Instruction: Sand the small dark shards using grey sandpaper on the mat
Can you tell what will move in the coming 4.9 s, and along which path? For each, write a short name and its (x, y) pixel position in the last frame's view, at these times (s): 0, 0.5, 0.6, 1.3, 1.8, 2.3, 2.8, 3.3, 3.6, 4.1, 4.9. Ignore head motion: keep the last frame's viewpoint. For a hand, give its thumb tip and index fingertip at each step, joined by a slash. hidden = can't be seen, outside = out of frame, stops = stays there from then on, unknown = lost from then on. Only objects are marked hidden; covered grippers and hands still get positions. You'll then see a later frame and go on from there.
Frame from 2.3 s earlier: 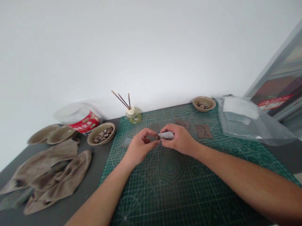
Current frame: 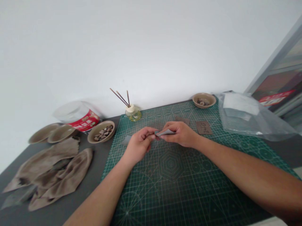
grey sandpaper square: (165, 132) (165, 128) (165, 129) (157, 136) (156, 135) (159, 133) (162, 130) (158, 133) (155, 136) (157, 134) (161, 133)
left hand: (156, 136)/(158, 132) (157, 134)/(152, 134) (157, 134)/(153, 135) (157, 138)/(151, 139) (157, 135)/(152, 139) (155, 134)/(149, 136) (157, 135)/(154, 133) (157, 138)/(152, 140) (157, 138)/(150, 140) (157, 136)/(149, 138) (157, 134)/(149, 136)
right hand: (163, 138)/(159, 137) (162, 133)/(158, 131) (162, 134)/(156, 130) (161, 140)/(152, 132) (162, 139)/(154, 130) (164, 136)/(156, 128) (164, 134)/(157, 125) (162, 138)/(154, 129) (161, 139)/(152, 130) (161, 138)/(153, 129) (162, 135)/(155, 131)

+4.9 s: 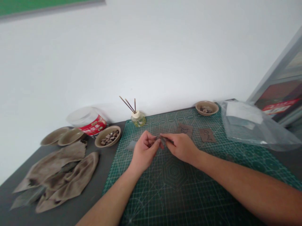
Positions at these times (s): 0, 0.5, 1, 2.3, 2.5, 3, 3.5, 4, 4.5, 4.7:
small dark shard: (158, 137) (161, 139) (160, 138) (162, 139) (159, 138) (155, 134) (156, 134) (164, 141) (165, 149) (165, 150)
grey sandpaper square: (166, 139) (167, 140) (167, 140) (168, 142) (167, 144) (168, 149) (169, 152) (170, 156) stops
left hand: (162, 140)/(155, 141) (163, 142)/(156, 144) (163, 142)/(157, 144) (163, 142)/(161, 142) (160, 139)/(155, 139) (157, 137)/(153, 133) (157, 138)/(156, 133) (164, 144)/(162, 146) (165, 158)/(166, 152) (165, 157)/(167, 153)
right hand: (166, 142)/(160, 137) (165, 141)/(160, 136) (166, 142)/(160, 136) (167, 141)/(166, 144) (165, 145)/(168, 148) (167, 149)/(166, 145) (166, 152)/(164, 148) (165, 147)/(161, 143) (173, 155)/(172, 155) (173, 155)/(172, 155)

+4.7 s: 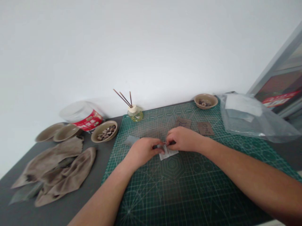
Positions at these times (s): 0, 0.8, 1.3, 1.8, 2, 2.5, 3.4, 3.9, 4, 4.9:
grey sandpaper square: (168, 151) (167, 150) (166, 150) (166, 150) (167, 149) (167, 149) (156, 141) stops
grey sandpaper square: (131, 141) (131, 141) (131, 141) (131, 141) (131, 141) (131, 141) (136, 142) (135, 142) (134, 139) (164, 128)
left hand: (162, 151)/(164, 147) (163, 151)/(164, 147) (162, 151)/(164, 146) (161, 151)/(163, 149) (161, 151)/(163, 149) (162, 152)/(164, 145) (137, 141)/(140, 136) (133, 147)/(132, 146) (132, 144)/(130, 145) (162, 130)/(160, 133)
right hand: (170, 149)/(169, 149) (175, 151)/(174, 152) (175, 152)/(174, 153) (175, 150)/(173, 151) (174, 150)/(173, 152) (171, 145)/(172, 146) (173, 127)/(170, 121) (169, 138)/(166, 134) (169, 137)/(166, 133) (163, 136)/(164, 122)

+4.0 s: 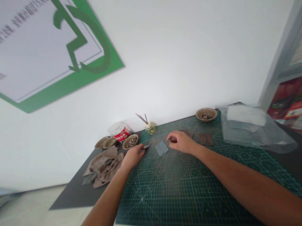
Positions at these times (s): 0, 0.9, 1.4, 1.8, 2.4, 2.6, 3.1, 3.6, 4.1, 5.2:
grey sandpaper square: (147, 146) (165, 138) (165, 137) (164, 136) (164, 140) stops
left hand: (146, 151)/(145, 152) (164, 140)/(164, 142) (158, 138)/(157, 142) (163, 143)/(163, 141) (165, 146)/(164, 143) (165, 146)/(163, 143) (165, 146)/(163, 144) (166, 148)/(166, 145) stops
right hand: (171, 145)/(168, 142) (166, 145)/(167, 134) (168, 142)/(167, 139) (166, 140)/(165, 139) (164, 143)/(165, 140) (164, 142)/(165, 142) (165, 143)/(163, 142) (164, 144)/(164, 142) (165, 144)/(164, 143) (165, 141)/(165, 141)

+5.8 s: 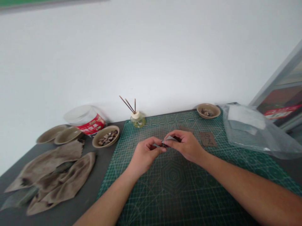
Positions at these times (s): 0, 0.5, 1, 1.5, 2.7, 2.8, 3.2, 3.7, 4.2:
grey sandpaper square: (171, 139) (171, 139) (172, 140) (171, 141) (170, 138) (171, 137) (170, 142) (164, 144) hidden
left hand: (167, 149)/(164, 147) (167, 148)/(164, 146) (167, 149)/(165, 147) (167, 150)/(165, 147) (164, 146)/(160, 143) (163, 144)/(160, 143) (164, 145)/(160, 145) (163, 144)/(160, 147) (161, 147)/(158, 148)
right hand: (166, 143)/(165, 142) (166, 142)/(164, 141) (165, 144)/(164, 144) (165, 145)/(164, 145) (167, 142)/(167, 141) (168, 141)/(167, 139) (167, 144)/(161, 141) (166, 146)/(159, 141) (166, 148)/(158, 142)

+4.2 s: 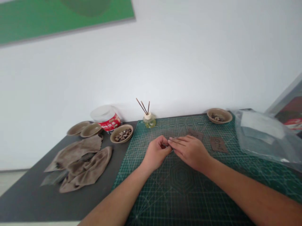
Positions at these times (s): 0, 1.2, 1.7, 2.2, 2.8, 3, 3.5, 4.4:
small dark shard: hidden (166, 138) (170, 143) (169, 142) (169, 141) (167, 139) (168, 140) (167, 137)
left hand: (172, 146)/(168, 147) (170, 140)/(166, 138) (172, 145)/(168, 147) (171, 145)/(167, 147) (171, 142)/(166, 145) (169, 140)/(164, 141) (171, 143)/(168, 144) (169, 140)/(165, 141)
right hand: (176, 148)/(169, 142) (179, 144)/(172, 137) (178, 147)/(170, 138) (177, 147)/(170, 139) (176, 147)/(170, 138) (176, 146)/(170, 139) (178, 146)/(169, 137) (176, 146)/(170, 142)

